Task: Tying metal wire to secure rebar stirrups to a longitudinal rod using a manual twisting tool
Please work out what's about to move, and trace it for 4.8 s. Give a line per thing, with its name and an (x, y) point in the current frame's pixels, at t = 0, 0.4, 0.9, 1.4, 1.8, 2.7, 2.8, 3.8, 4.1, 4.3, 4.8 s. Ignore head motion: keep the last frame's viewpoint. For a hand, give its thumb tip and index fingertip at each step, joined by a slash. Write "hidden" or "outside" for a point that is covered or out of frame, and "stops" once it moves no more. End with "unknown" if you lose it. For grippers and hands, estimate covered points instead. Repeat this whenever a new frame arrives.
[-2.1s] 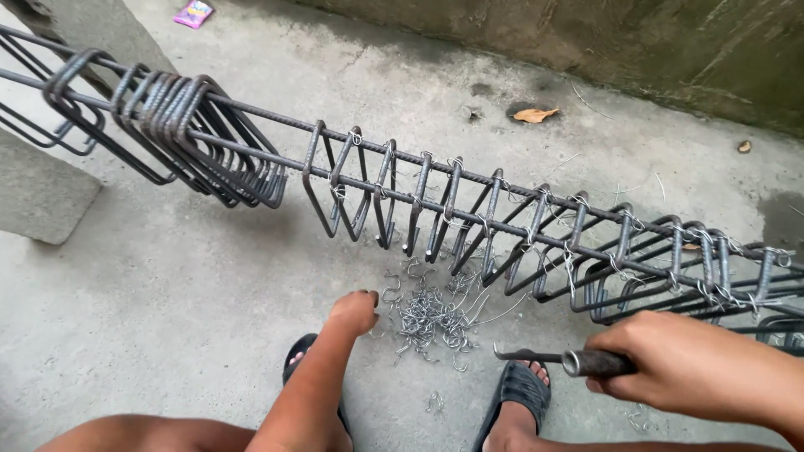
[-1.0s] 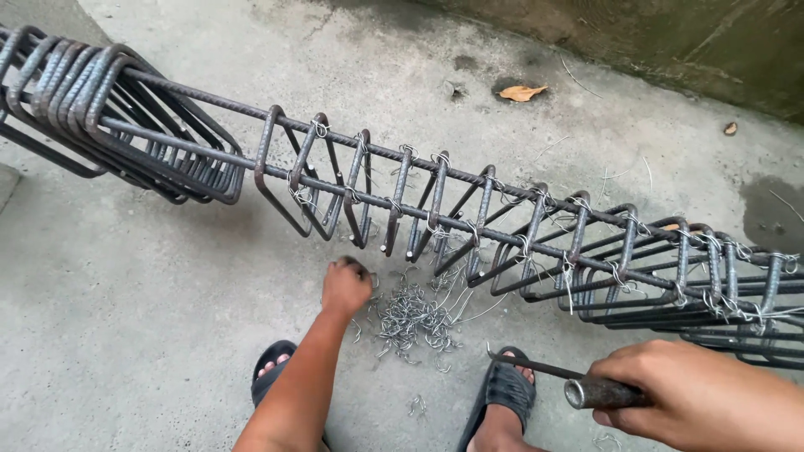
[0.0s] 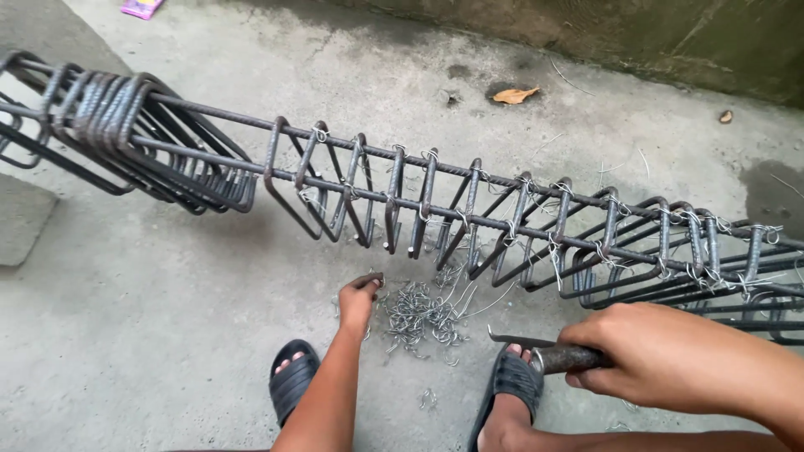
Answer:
T-handled metal wire twisting tool: (557, 357) (573, 384) (595, 382) (613, 369) (605, 364) (537, 386) (527, 378) (309, 119) (279, 126) (283, 120) (297, 120)
length of thin silver tie wire: hidden hidden hidden (455, 277) (433, 275) (364, 275) (357, 273) (247, 174) (204, 181) (210, 183) (216, 185)
left hand: (375, 283)/(381, 277) (356, 286)/(347, 274) (410, 308)/(411, 292) (448, 294)/(449, 298) (420, 292)/(422, 280) (362, 270)/(356, 283) (357, 273)/(332, 265) (279, 173)/(269, 174) (266, 176)/(264, 185) (270, 174)/(269, 184) (285, 174)/(275, 180)
right hand: (589, 384)/(597, 379) (607, 416)/(613, 410) (633, 412)/(637, 408) (646, 397)/(647, 394) (638, 395)/(645, 390) (560, 414)/(568, 415) (550, 411)/(554, 410) (332, 149)/(338, 135) (308, 151)/(305, 138) (310, 145)/(307, 126) (328, 147)/(326, 127)

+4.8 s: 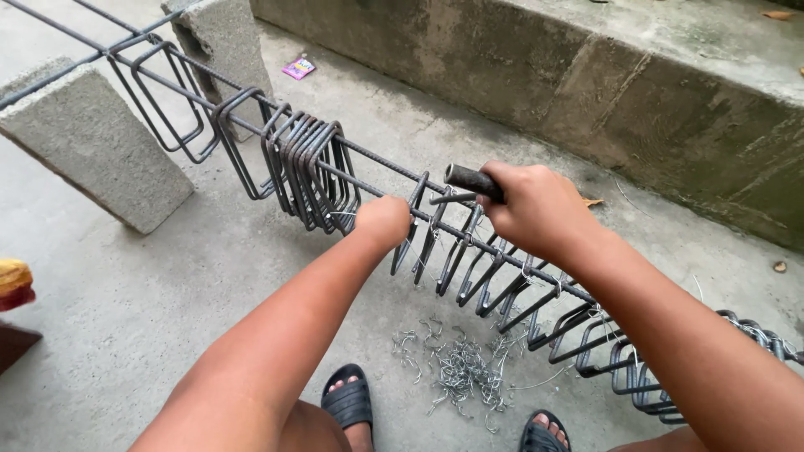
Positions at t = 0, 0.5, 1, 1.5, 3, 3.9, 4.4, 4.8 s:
T-handled metal wire twisting tool: (470, 181) (475, 174) (471, 182) (457, 182) (460, 158) (455, 164) stops
length of thin silver tie wire: (352, 215) (353, 212) (351, 212) (372, 230) (348, 216) stops
left hand: (407, 218)/(395, 221) (401, 218)/(393, 222) (397, 217)/(392, 222) (424, 237)/(413, 237) (406, 220)/(392, 227) (410, 221)/(399, 227) stops
right hand: (487, 204)/(489, 190) (496, 193)/(497, 181) (495, 197)/(500, 189) (484, 198)/(490, 188) (476, 178)/(480, 157) (479, 184)/(485, 169) (479, 186)/(483, 167) (480, 173)/(486, 168)

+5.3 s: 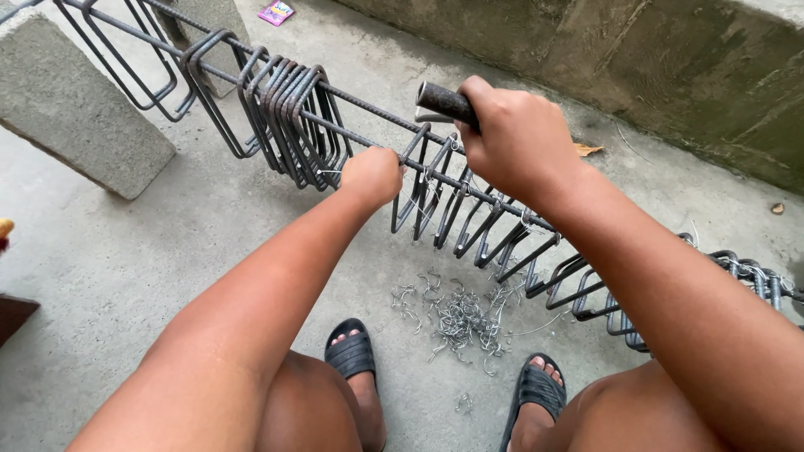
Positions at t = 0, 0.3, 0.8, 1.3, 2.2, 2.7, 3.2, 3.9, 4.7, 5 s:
T-handled metal wire twisting tool: (443, 104) (440, 114) (437, 121) (468, 92) (467, 352) (451, 337) (458, 337) stops
length of thin silver tie wire: (339, 172) (338, 171) (335, 175) (338, 175) (408, 207) (428, 235) (496, 225) (576, 233) (580, 238) (589, 215)
left hand: (400, 171)/(389, 176) (401, 171)/(387, 175) (396, 172)/(382, 180) (400, 169)/(384, 177) (400, 191)/(376, 193) (416, 213)/(398, 221) (473, 210)/(466, 226) (555, 227)/(557, 245) (556, 218)/(538, 241) (557, 195)/(548, 216)
right hand: (471, 121)/(475, 104) (471, 123)/(476, 113) (466, 140)/(470, 125) (482, 120)/(488, 100) (468, 337)/(474, 334) (473, 307)/(475, 301) (493, 342)/(498, 346) (610, 246)/(595, 258) (611, 238)/(586, 244) (605, 225)/(583, 231)

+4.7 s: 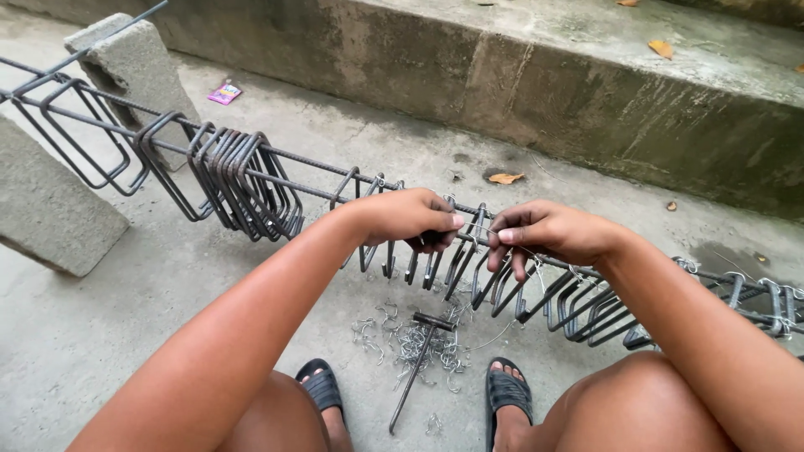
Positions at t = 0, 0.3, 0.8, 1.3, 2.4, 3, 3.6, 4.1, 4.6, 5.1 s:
length of thin silver tie wire: (479, 237) (481, 219) (471, 217) (459, 206) (453, 195) (492, 124) (455, 154) (457, 157) (454, 165) (448, 160)
left hand: (455, 224)/(446, 243) (455, 206)/(451, 223) (464, 193)/(460, 196) (455, 191)/(472, 185) (445, 188)/(477, 180) (483, 176)/(469, 180) (450, 126)/(461, 155) (447, 122)/(467, 152) (441, 123)/(461, 156) (435, 122)/(451, 162)
right hand: (502, 234)/(487, 243) (494, 225)/(482, 233) (480, 229)/(467, 223) (471, 220)/(458, 211) (447, 213)/(440, 209) (499, 171)/(495, 159) (466, 218)/(454, 209) (456, 226)/(444, 216) (449, 227)/(440, 219) (479, 199)/(474, 208)

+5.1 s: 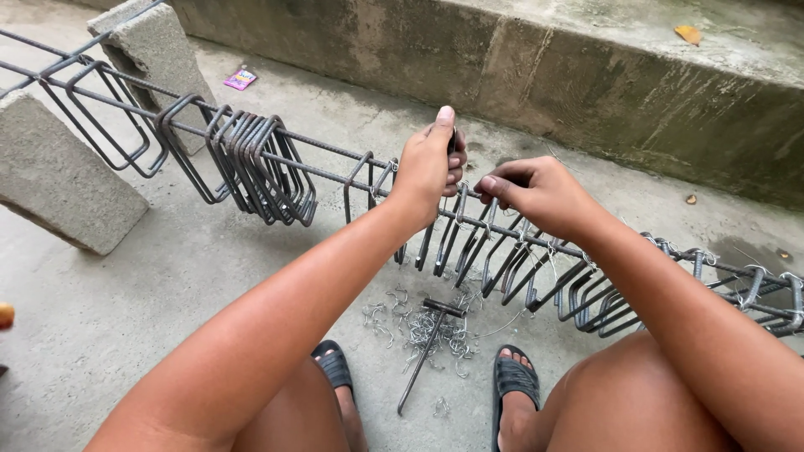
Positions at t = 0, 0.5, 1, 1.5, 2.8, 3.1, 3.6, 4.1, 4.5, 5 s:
length of thin silver tie wire: (456, 144) (486, 161) (522, 157) (522, 154) (524, 151) (523, 156) (522, 162) (544, 174) (534, 190) (548, 174)
left hand: (443, 106)/(459, 146) (476, 127)/(488, 166) (503, 162)/(520, 197) (506, 178)/(507, 198) (518, 211)/(521, 226) (531, 231)/(518, 256) (524, 226)/(516, 251) (522, 217)/(526, 216) (517, 224)/(520, 229) (518, 231)/(526, 226)
right hand: (487, 185)/(482, 194) (489, 165)/(489, 169) (537, 130)/(533, 144) (538, 136)/(513, 141) (515, 157)/(503, 152) (528, 154)/(505, 159) (539, 148)/(489, 150) (563, 115)/(543, 146) (552, 127)/(539, 152) (572, 112)/(569, 168)

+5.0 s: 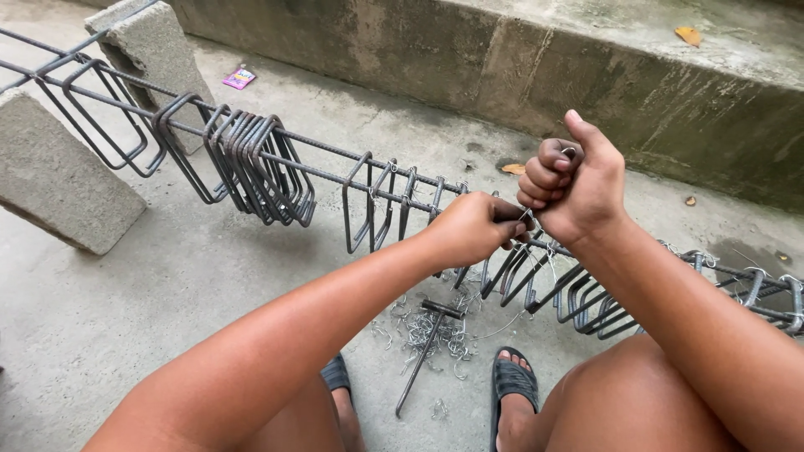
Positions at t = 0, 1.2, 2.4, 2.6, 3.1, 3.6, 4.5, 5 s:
length of thin silver tie wire: (553, 176) (540, 197) (493, 200) (493, 199) (488, 188) (486, 185) (486, 183) (475, 175)
left hand: (521, 232)/(530, 228) (526, 219)/(539, 220) (466, 212)/(474, 213) (460, 197)/(467, 201) (452, 183)/(460, 193) (454, 182)/(458, 197) (468, 188)/(468, 200) (477, 176)/(477, 178)
right hand: (578, 113)/(574, 170) (574, 114)/(584, 165) (505, 219)/(504, 203) (506, 214)/(506, 196) (500, 197)/(498, 185) (495, 189)/(496, 184) (504, 191)/(509, 185) (496, 192)/(496, 183)

